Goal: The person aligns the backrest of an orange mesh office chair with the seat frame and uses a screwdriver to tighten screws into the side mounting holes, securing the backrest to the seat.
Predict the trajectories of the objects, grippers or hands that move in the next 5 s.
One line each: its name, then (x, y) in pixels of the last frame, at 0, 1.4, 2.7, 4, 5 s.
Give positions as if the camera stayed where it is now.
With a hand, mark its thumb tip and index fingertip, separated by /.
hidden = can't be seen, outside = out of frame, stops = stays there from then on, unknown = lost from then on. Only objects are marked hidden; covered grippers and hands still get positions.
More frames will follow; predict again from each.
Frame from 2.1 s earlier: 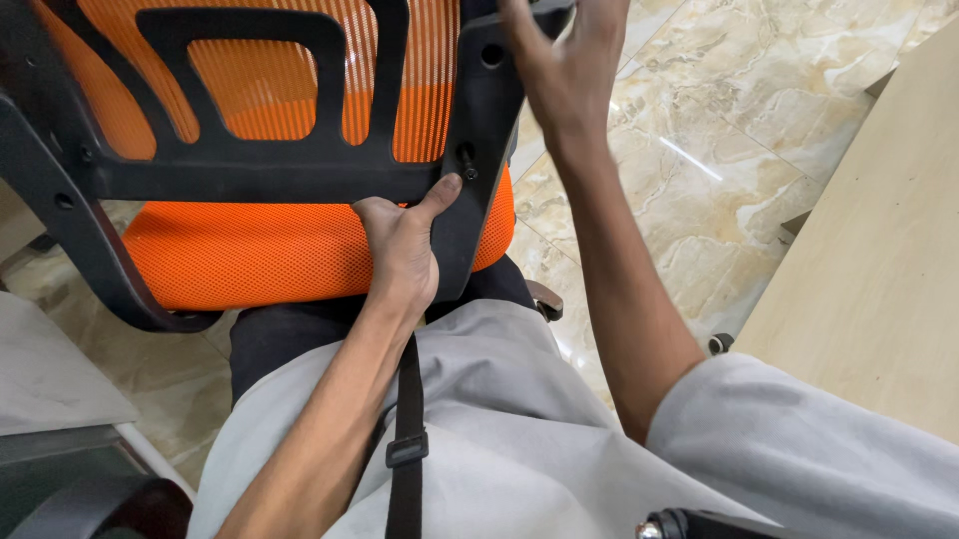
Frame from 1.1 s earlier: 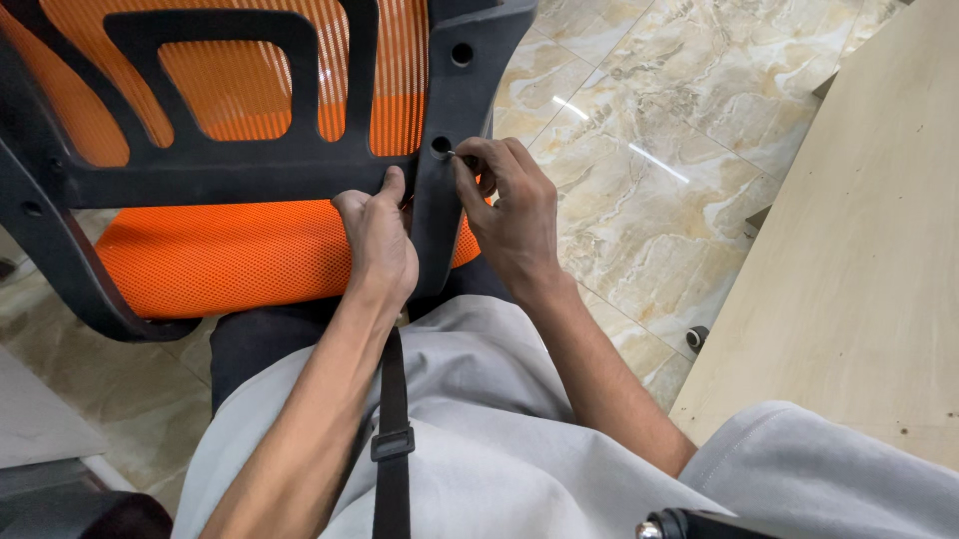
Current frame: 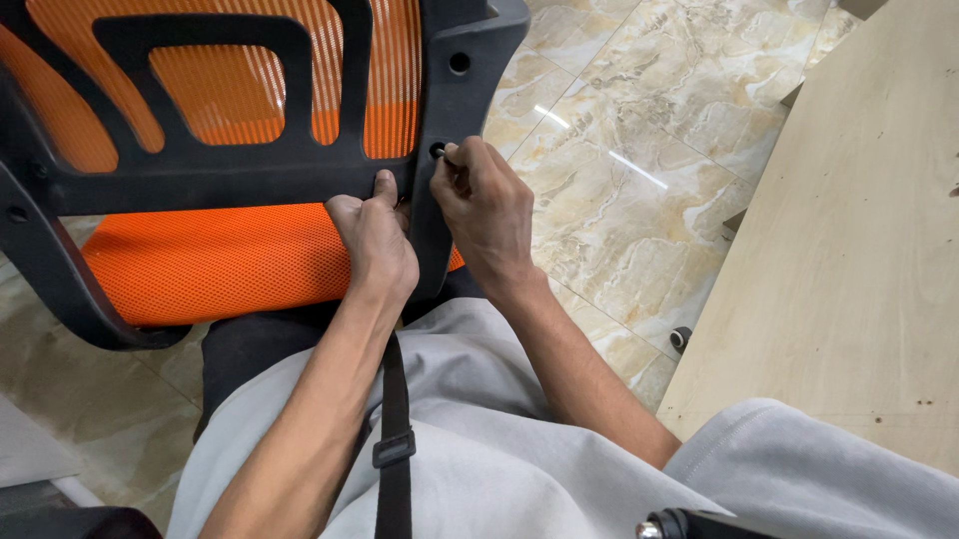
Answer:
right hand: (438, 157)/(455, 169) (460, 158)/(467, 157) (439, 160)/(456, 166) (407, 151)/(455, 169) (429, 157)/(437, 142)

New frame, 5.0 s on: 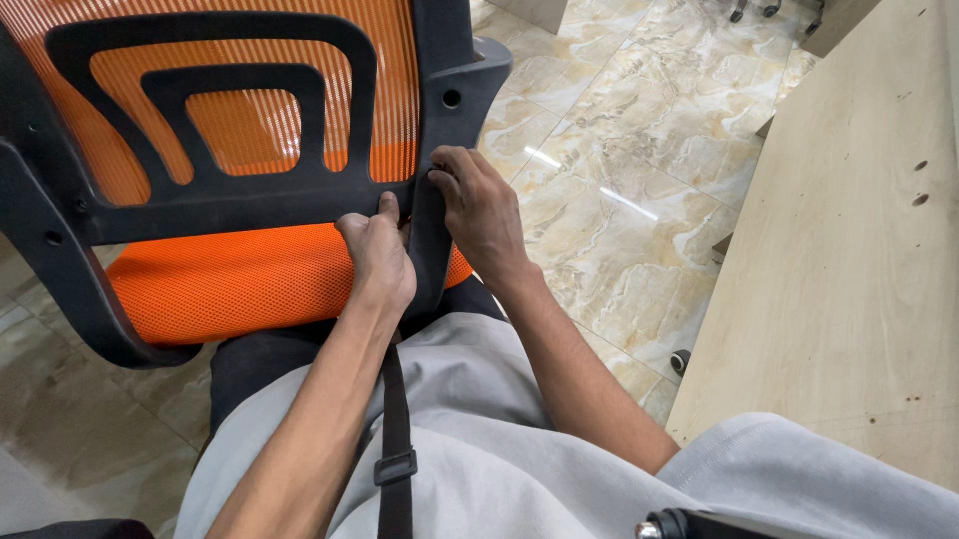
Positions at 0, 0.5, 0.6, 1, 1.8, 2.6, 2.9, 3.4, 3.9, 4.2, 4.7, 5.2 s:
black metal screw: (439, 168) (446, 172) (445, 173) (441, 173) (434, 174) (437, 179) (436, 177) (433, 172) (446, 170) (438, 175) (437, 175) (500, 145)
right hand: (432, 172)/(438, 160) (420, 169)/(456, 170) (422, 175)/(448, 164) (428, 168)/(453, 175) (429, 178)/(433, 167) (416, 181)/(448, 156) (439, 186)/(437, 160) (433, 173)/(436, 169) (426, 168)/(454, 169) (443, 179)/(443, 170) (419, 170)/(446, 183) (508, 143)/(506, 177)

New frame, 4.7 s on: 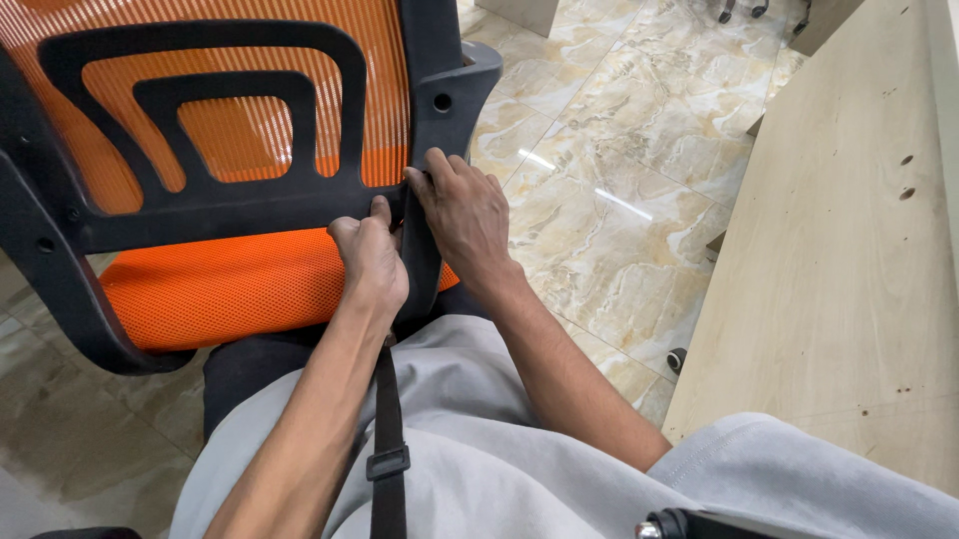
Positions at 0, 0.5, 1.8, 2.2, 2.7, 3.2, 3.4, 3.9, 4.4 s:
black metal screw: (426, 175) (488, 144) (435, 183) (432, 179) (434, 172) (426, 171) stops
right hand: (407, 171)/(435, 183) (496, 142)/(495, 176) (431, 184)/(451, 195) (426, 177)/(446, 190) (416, 167)/(445, 189) (428, 179)/(431, 172) (422, 171)/(433, 175) (409, 165)/(433, 178) (407, 176)/(431, 159)

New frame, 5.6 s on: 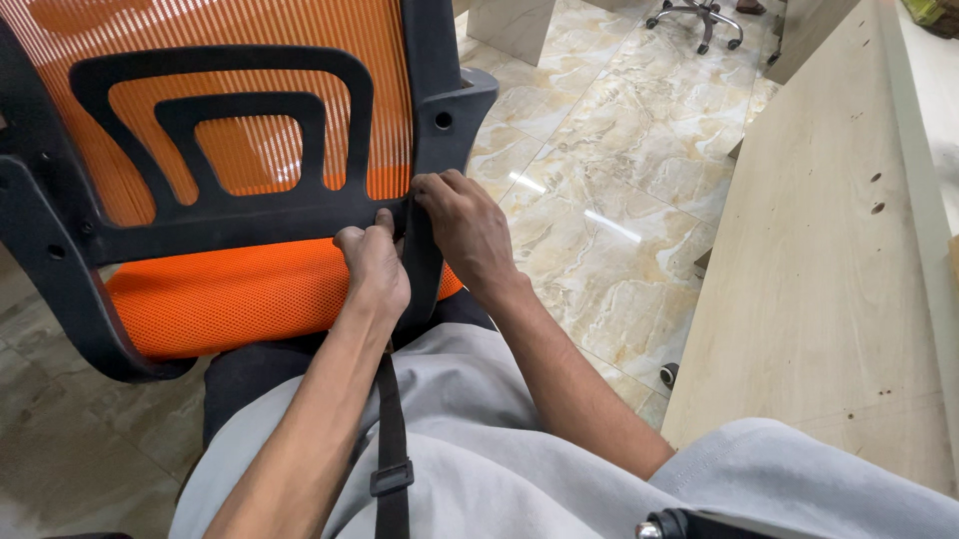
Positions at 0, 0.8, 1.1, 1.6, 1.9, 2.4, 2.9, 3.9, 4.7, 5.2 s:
right hand: (419, 195)/(419, 183) (421, 187)/(427, 180) (422, 182)/(442, 190) (419, 197)/(439, 175) (423, 185)/(440, 184) (410, 177)/(437, 190) (420, 185)/(435, 184) (423, 187)/(438, 188) (423, 192)/(429, 182) (405, 185)/(448, 204)

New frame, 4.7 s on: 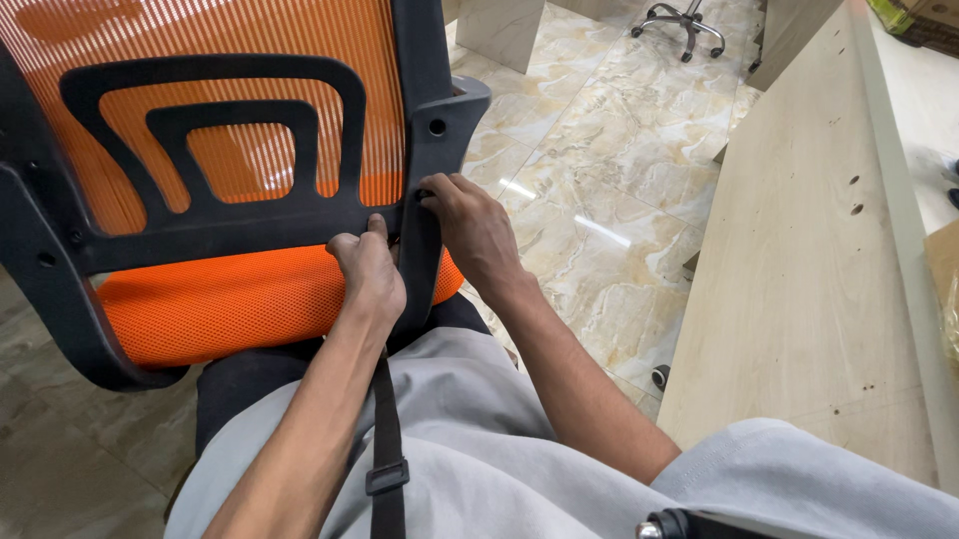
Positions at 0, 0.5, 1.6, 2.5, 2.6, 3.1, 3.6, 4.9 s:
left hand: (377, 217)/(356, 234) (381, 218)/(352, 239) (379, 217)/(345, 241) (381, 218)/(342, 248) (380, 217)/(344, 245) (380, 217)/(355, 235) (380, 217)/(340, 246) (379, 217)/(353, 237)
right hand: (421, 198)/(426, 188) (402, 192)/(445, 210) (417, 199)/(427, 176) (409, 176)/(438, 191) (410, 178)/(442, 199) (417, 193)/(435, 192) (408, 190)/(441, 191) (418, 202)/(436, 179)

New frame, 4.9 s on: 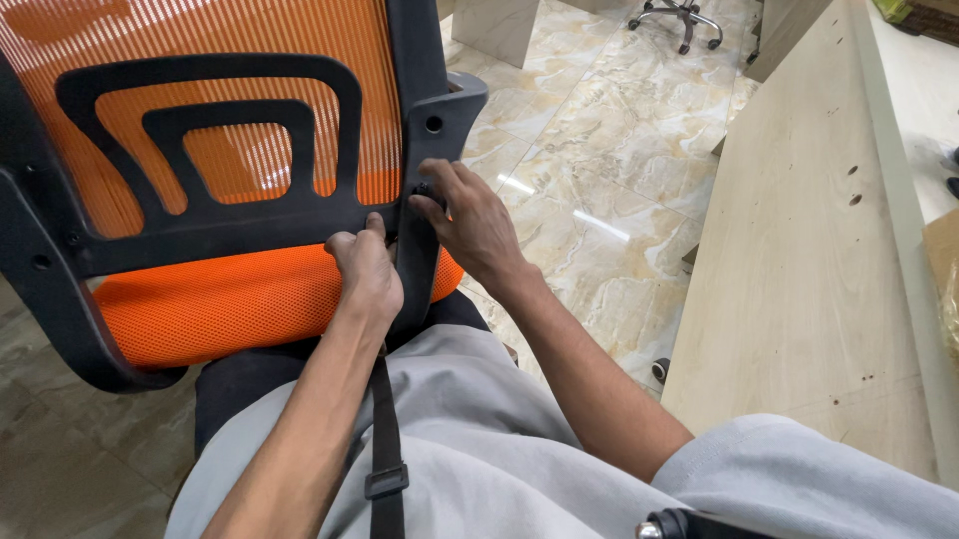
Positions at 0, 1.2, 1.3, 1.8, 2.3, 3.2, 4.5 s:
left hand: (376, 214)/(350, 235) (377, 218)/(367, 229) (377, 217)/(368, 229) (377, 216)/(374, 228) (376, 219)/(361, 233) (375, 217)/(369, 230) (378, 218)/(358, 232)

